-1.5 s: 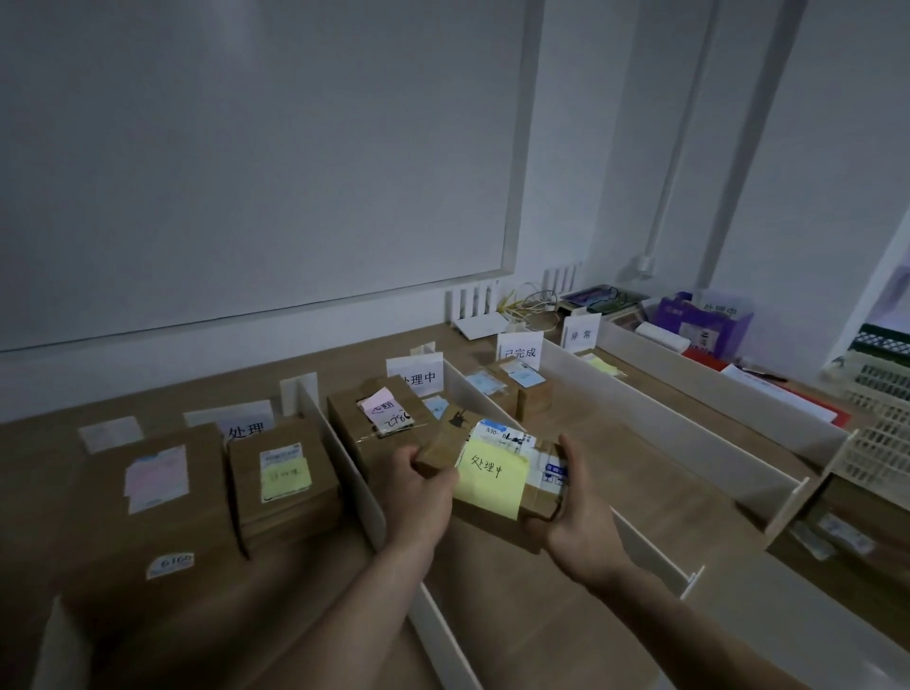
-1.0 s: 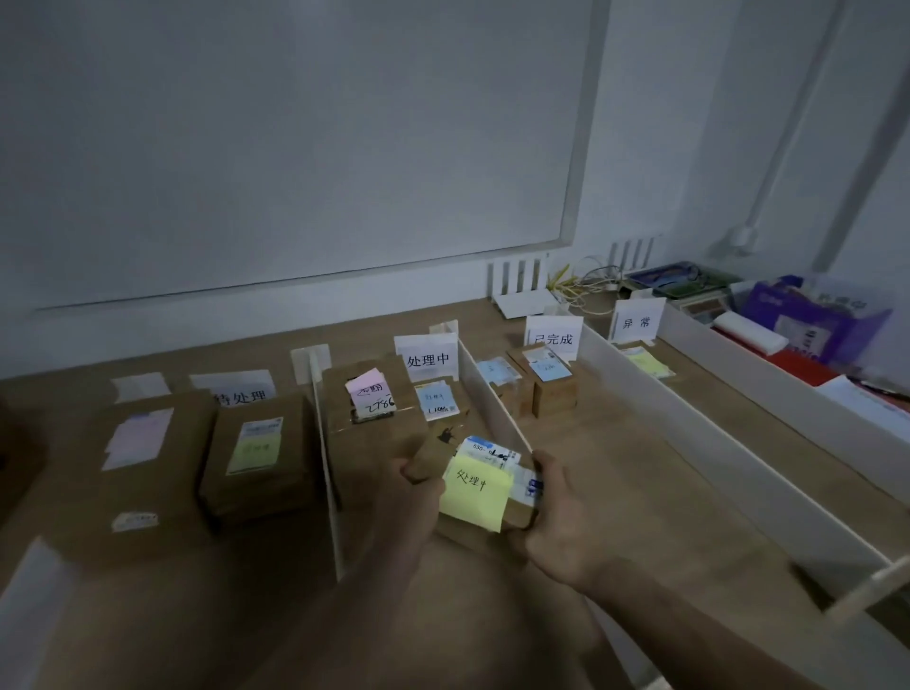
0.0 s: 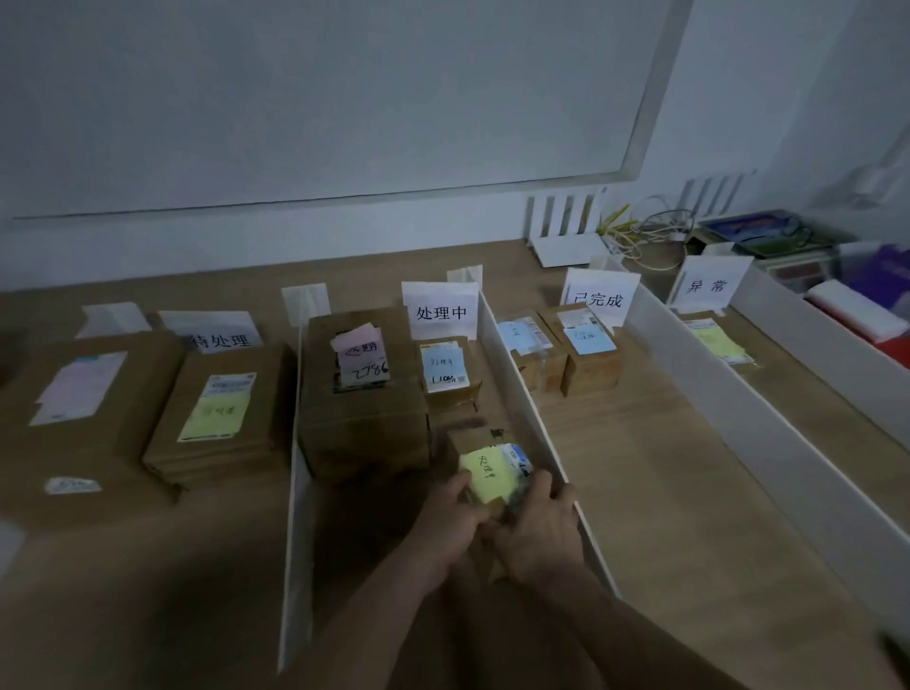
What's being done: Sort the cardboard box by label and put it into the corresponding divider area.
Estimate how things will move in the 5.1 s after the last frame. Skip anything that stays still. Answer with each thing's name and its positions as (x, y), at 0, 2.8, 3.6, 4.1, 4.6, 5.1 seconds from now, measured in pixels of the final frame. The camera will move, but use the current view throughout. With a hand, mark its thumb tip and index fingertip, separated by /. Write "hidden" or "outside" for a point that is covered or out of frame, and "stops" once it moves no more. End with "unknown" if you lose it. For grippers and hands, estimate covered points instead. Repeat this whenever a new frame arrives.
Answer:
small taped cardboard box with yellow 处理中 note: (491, 477) (457, 443) stops
left hand: (493, 505)/(473, 462) (257, 633)/(279, 568) unknown
right hand: (479, 522)/(524, 483) (381, 576)/(455, 439) unknown

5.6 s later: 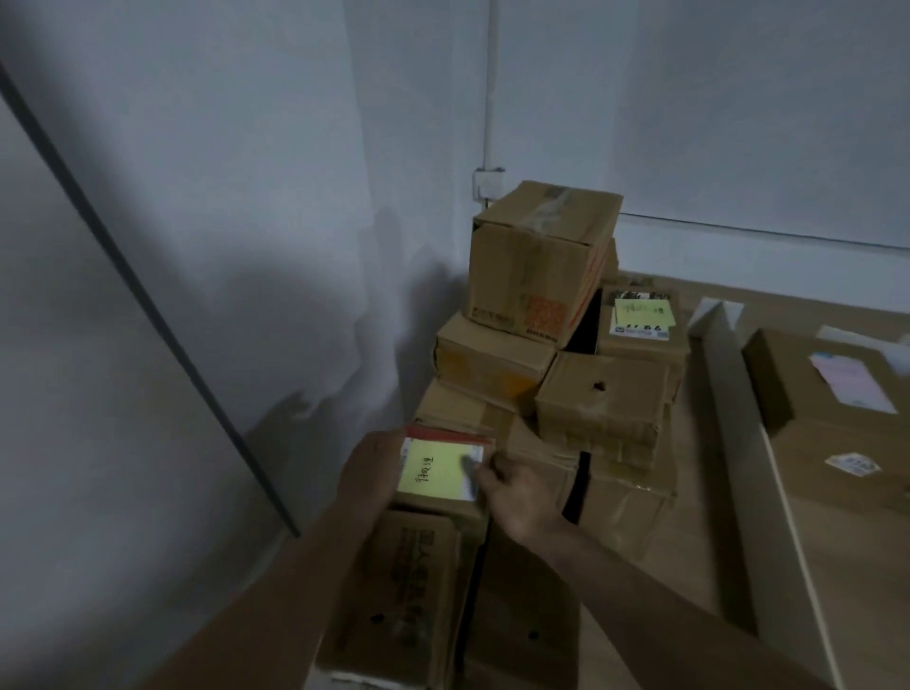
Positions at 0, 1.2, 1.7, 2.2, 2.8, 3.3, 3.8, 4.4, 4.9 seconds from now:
small red-edged cardboard box with yellow 待处理 note: (441, 477) (729, 476) outside outside outside (876, 511) (828, 503) (836, 499) (819, 518)
left hand: (396, 430)/(396, 436) (627, 393)/(663, 401) outside outside outside (873, 530)/(860, 496) (862, 539)/(849, 543) (863, 529)/(844, 518) (880, 465)/(907, 476)
right hand: (467, 453)/(465, 468) (775, 479)/(814, 465) outside outside outside (906, 540)/(895, 549) (844, 547)/(825, 537) (854, 511)/(844, 531) outside

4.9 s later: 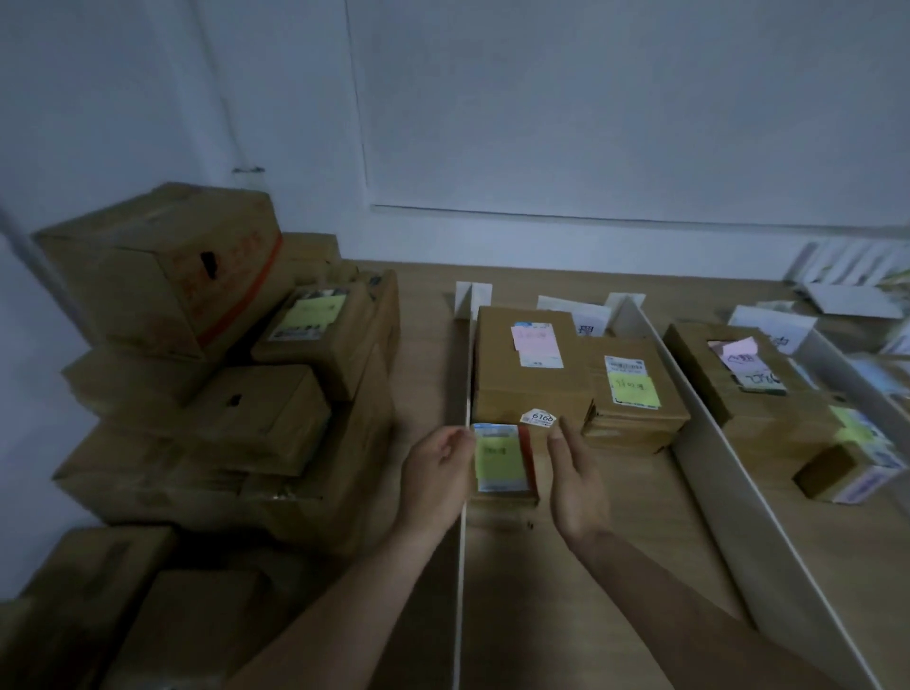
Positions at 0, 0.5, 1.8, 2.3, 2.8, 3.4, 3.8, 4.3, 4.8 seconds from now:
small cardboard box with blue 已完成 note: (14, 636) (14, 636) (26, 688) (53, 591) (84, 611) (123, 607) (113, 645) (132, 640) (236, 569)
left hand: (466, 430)/(481, 436) (373, 480)/(382, 535) outside outside outside outside outside outside (106, 603)/(118, 555)
right hand: (559, 428)/(565, 412) (485, 444)/(494, 410) outside outside/(60, 543) (27, 596)/(45, 623) (39, 667)/(132, 587) (68, 631)/(108, 614) (82, 643)/(97, 658) (192, 643)/(198, 643)

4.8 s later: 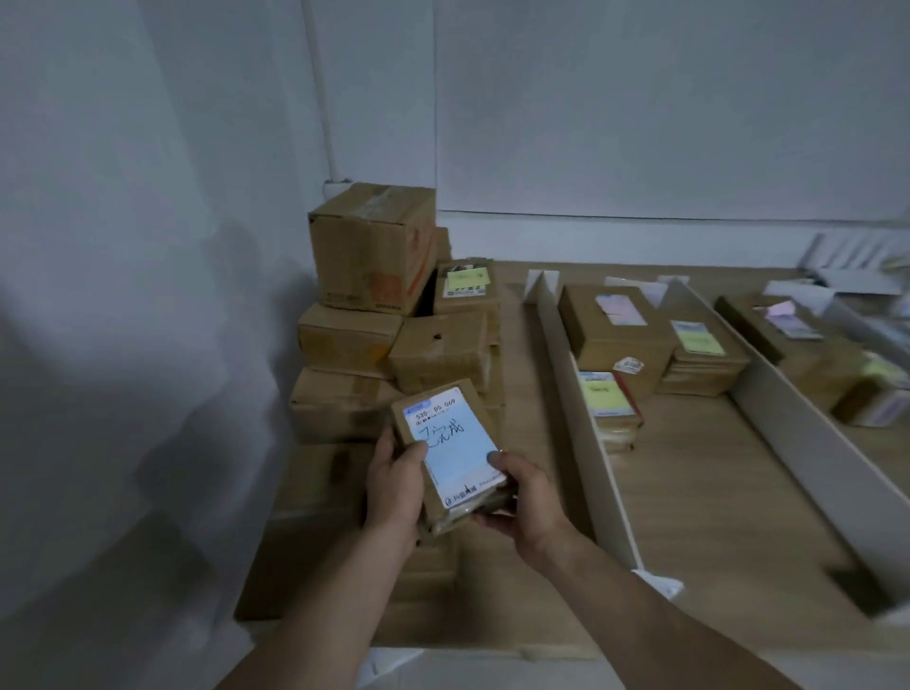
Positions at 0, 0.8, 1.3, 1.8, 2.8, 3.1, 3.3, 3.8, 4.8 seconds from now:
small cardboard box with blue 已完成 note: (452, 454) outside outside outside outside outside outside outside outside
left hand: (422, 444)/(418, 418) outside outside outside outside outside outside outside outside
right hand: (486, 464)/(484, 468) outside outside outside outside outside outside outside outside

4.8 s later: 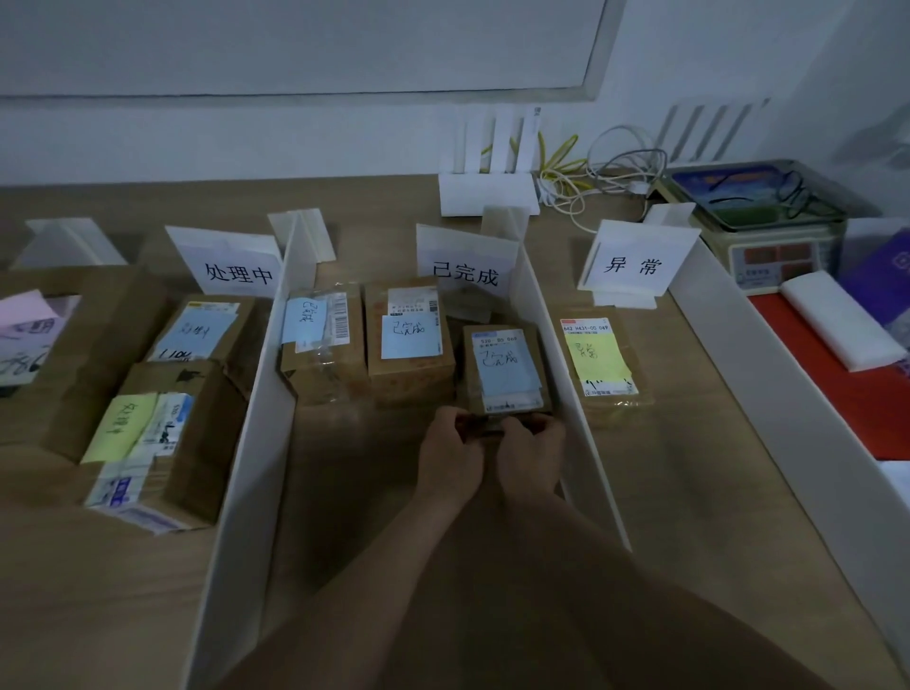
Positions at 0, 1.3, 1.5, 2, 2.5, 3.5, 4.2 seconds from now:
left hand: (479, 430)/(474, 418) (419, 466)/(413, 438) (362, 498)/(356, 454) outside unknown
right hand: (509, 430)/(526, 419) (478, 438)/(487, 423) (441, 459)/(469, 428) outside unknown

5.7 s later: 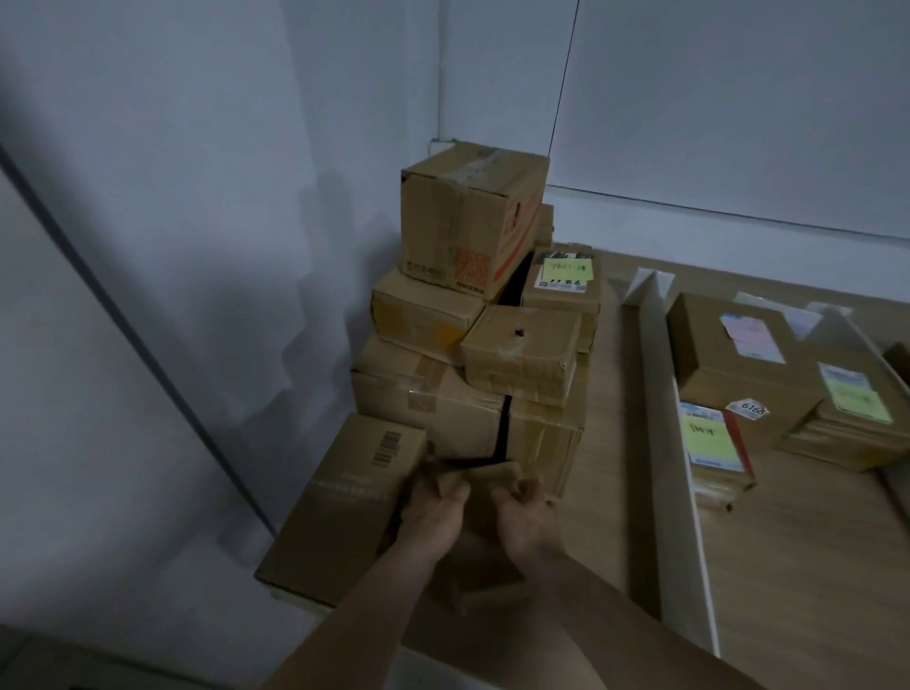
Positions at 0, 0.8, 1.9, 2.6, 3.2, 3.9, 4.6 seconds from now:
cardboard box with yellow 异常 note and 16-3 label: (479, 529) (479, 523) (475, 528) (470, 536) (489, 545) (486, 581) (548, 518)
left hand: (463, 477)/(432, 478) (438, 429)/(426, 469) (431, 517)/(438, 512) (429, 545)/(443, 526) (451, 543)/(446, 529) (456, 546)/(434, 537) (550, 545)/(530, 502)
right hand: (494, 484)/(516, 483) (521, 448)/(524, 483) (519, 538)/(527, 512) (499, 527)/(519, 467) (523, 542)/(544, 512) (499, 552)/(510, 544) (629, 530)/(606, 525)

